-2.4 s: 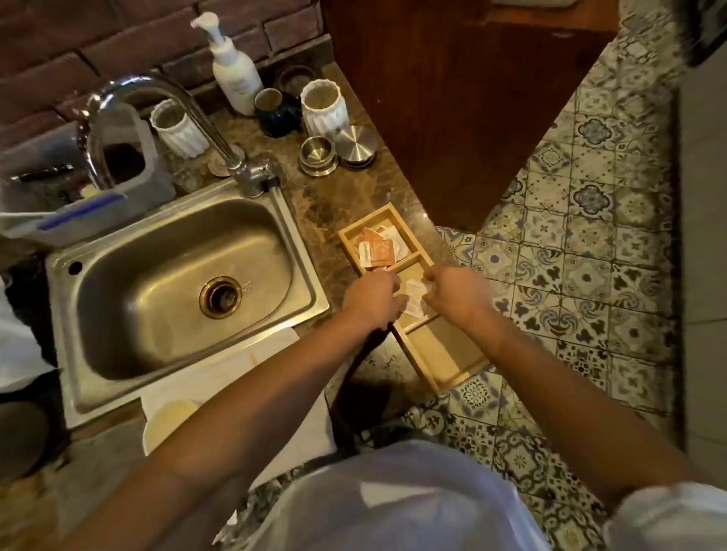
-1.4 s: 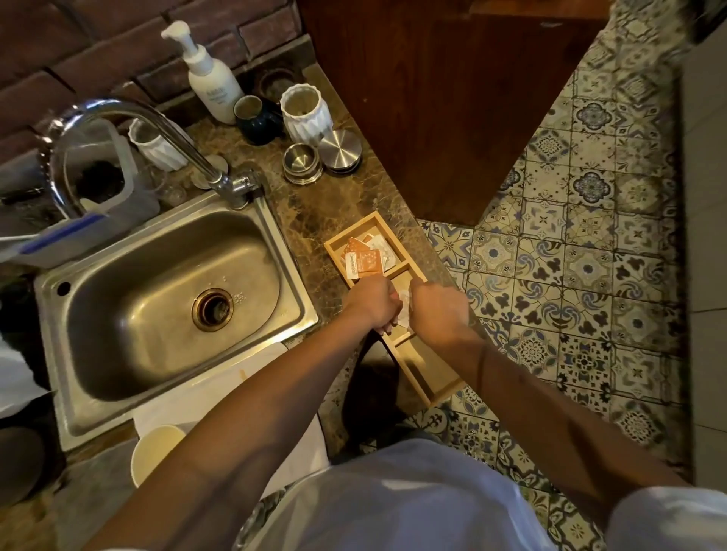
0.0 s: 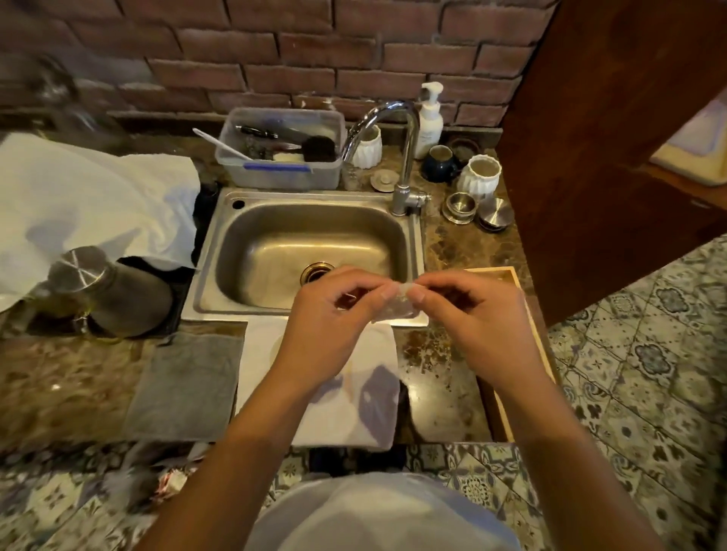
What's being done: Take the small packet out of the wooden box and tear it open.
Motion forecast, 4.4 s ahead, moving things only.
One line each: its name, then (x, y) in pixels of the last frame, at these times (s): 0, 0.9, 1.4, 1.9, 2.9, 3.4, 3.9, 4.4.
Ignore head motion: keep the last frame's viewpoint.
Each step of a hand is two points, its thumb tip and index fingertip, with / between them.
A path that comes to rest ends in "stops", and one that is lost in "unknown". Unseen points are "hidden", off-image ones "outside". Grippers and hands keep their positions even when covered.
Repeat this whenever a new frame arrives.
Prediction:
orange and white small packet: (396, 301) (275, 328) (277, 347) (294, 327) (305, 368) (305, 383) (303, 385) (300, 386)
left hand: (390, 287)/(403, 283) (257, 300)/(264, 307) (260, 311)/(267, 319) (277, 320)/(290, 317) (298, 328)/(317, 340) (314, 350)/(324, 358) (312, 356)/(322, 369) (312, 357)/(321, 371)
right hand: (416, 291)/(410, 282) (286, 325)/(285, 321) (286, 339)/(285, 333) (309, 334)/(305, 326) (310, 348)/(321, 350) (324, 357)/(326, 357) (326, 363)/(326, 365) (320, 363)/(315, 368)

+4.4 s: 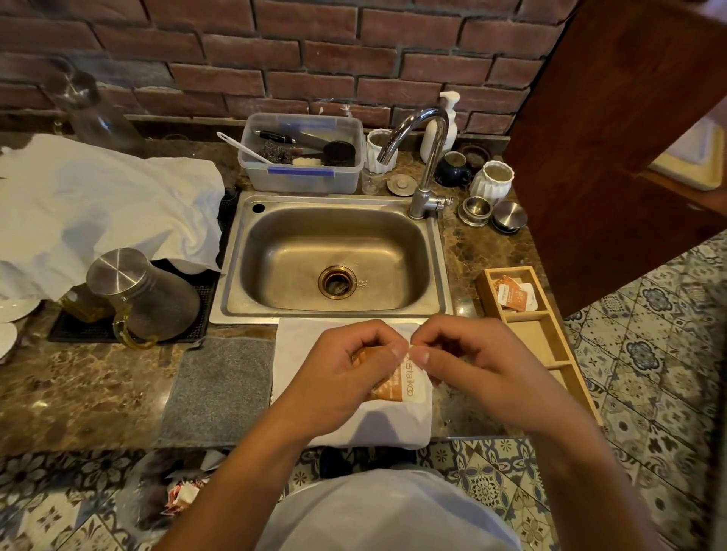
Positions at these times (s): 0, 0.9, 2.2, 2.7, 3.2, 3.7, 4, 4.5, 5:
orange and white small packet: (394, 375) (403, 364) (383, 340) (377, 340) (381, 343) (379, 338) (382, 333) (376, 330) (374, 330)
left hand: (406, 346)/(409, 360) (411, 339)/(415, 357) (396, 327)/(403, 342) (398, 332)/(400, 341) (399, 332)/(406, 346) (393, 326)/(398, 339) (395, 329)/(404, 345) (392, 327)/(397, 353) (386, 325)/(396, 350)
right hand: (416, 352)/(404, 357) (426, 347)/(427, 360) (409, 331)/(403, 337) (403, 343)/(402, 358) (409, 345)/(403, 354) (405, 348)/(404, 353) (405, 345)/(400, 354) (400, 342)/(404, 355) (399, 335)/(393, 339)

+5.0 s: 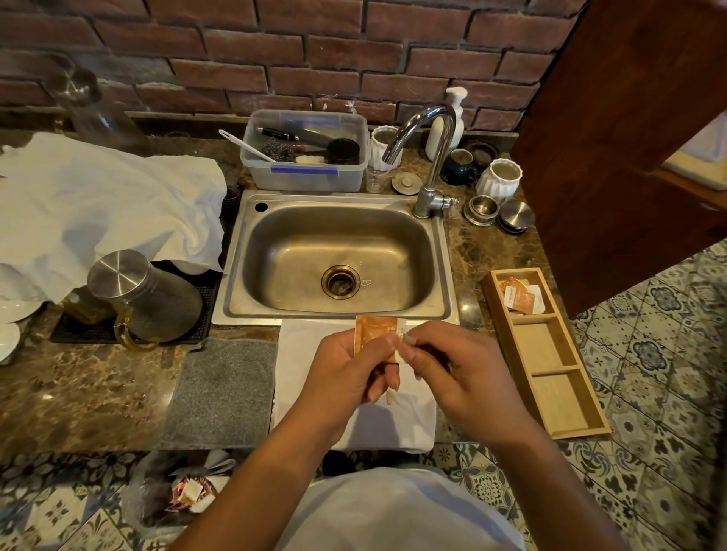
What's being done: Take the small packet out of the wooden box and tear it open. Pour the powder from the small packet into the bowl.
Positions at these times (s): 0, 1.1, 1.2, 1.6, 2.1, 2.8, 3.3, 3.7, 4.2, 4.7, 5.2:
orange and white small packet: (378, 340) (376, 332) (375, 332) (377, 333) (383, 330) (358, 318) (362, 314) (393, 337) (385, 333) (374, 327) (366, 327)
white torn packet strip: hidden hidden hidden hidden hidden hidden (444, 309) (476, 363) (476, 371) stops
left hand: (391, 334)/(400, 361) (389, 332)/(386, 363) (389, 332)/(388, 364) (390, 335)/(393, 359) (393, 344)/(393, 372) (379, 326)/(380, 349) (370, 309)/(385, 348) (393, 332)/(402, 361) (385, 328)/(397, 348) (384, 325)/(391, 333) (362, 323)/(374, 307)
right hand: (404, 345)/(398, 348) (399, 355)/(396, 363) (397, 354)/(398, 363) (399, 354)/(396, 354) (401, 354)/(403, 363) (404, 337)/(397, 336) (434, 325)/(433, 333) (472, 373)/(472, 377) (479, 379)/(478, 387) (475, 357)/(482, 362) (373, 352)/(366, 355)

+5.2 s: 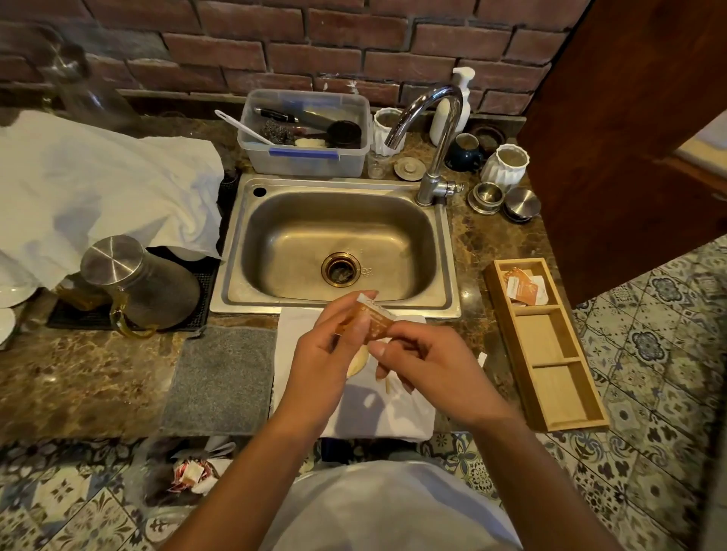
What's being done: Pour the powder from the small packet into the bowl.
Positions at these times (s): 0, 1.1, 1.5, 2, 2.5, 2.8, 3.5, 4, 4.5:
orange and white small packet: (367, 319) (347, 376) (345, 378) (343, 379) (348, 378) stops
left hand: (363, 316)/(376, 298) (340, 366)/(341, 393) (339, 368)/(343, 392) (337, 370)/(342, 391) (339, 369)/(343, 395) (339, 368)/(344, 394) (344, 368)/(348, 392) stops
right hand: (374, 345)/(366, 348) (355, 372)/(353, 393) (353, 374)/(351, 395) (353, 374)/(350, 395) (357, 371)/(356, 393) (357, 370)/(361, 394) (358, 368)/(362, 391) (353, 362)/(363, 388) (359, 358)/(366, 384)

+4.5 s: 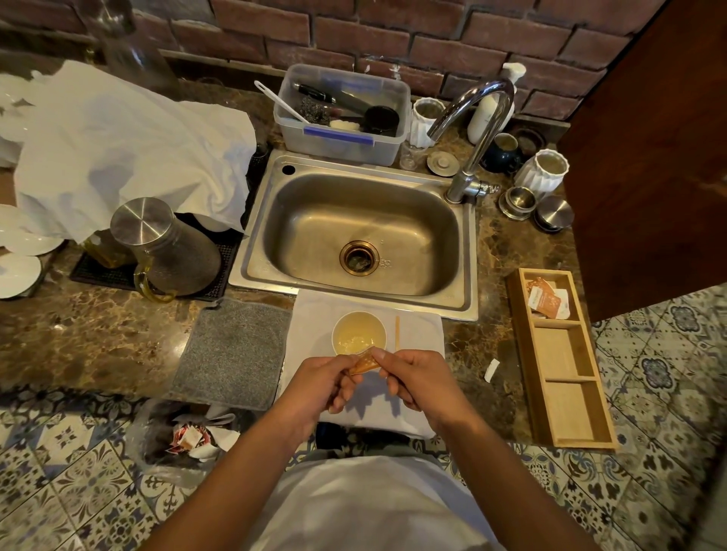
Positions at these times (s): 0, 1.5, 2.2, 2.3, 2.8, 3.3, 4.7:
right hand: (376, 350)/(380, 376) (377, 360)/(377, 380) (371, 359)/(373, 380) (373, 358)/(372, 376) (373, 359)/(375, 383) (378, 367)/(371, 376) (377, 365)/(377, 378)

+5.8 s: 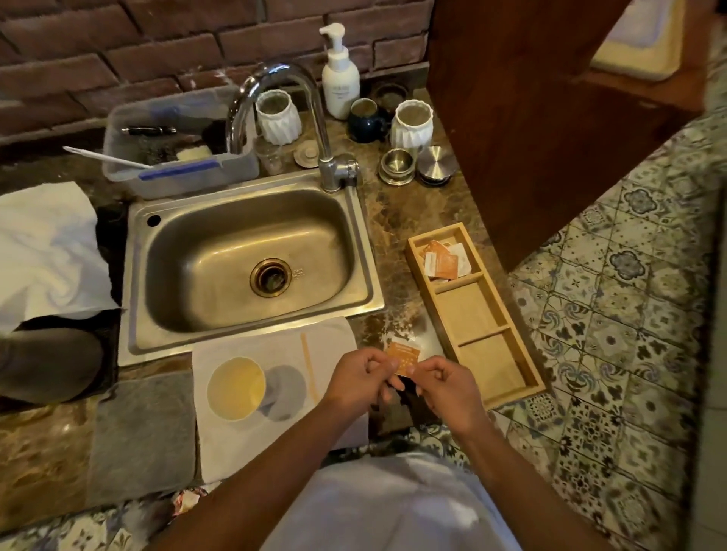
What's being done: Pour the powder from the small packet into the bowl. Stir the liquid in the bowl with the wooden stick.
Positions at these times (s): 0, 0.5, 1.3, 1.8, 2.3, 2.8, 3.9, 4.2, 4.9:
wooden stir stick: (309, 368) (309, 368) (309, 368) (309, 368) (309, 368) (305, 368) (295, 322) (280, 311) (235, 341)
left hand: (395, 361)/(395, 371) (405, 362)/(402, 376) (399, 357)/(385, 370) (328, 362)/(338, 386) (218, 418)/(254, 444) (208, 389)/(210, 418) stops
right hand: (410, 367)/(413, 381) (414, 366)/(410, 383) (414, 362)/(415, 381) (380, 359)/(382, 372) (312, 372)/(322, 372) (295, 388)/(310, 379) (281, 325)/(280, 344) (266, 331)/(270, 335) (235, 358)/(225, 348)

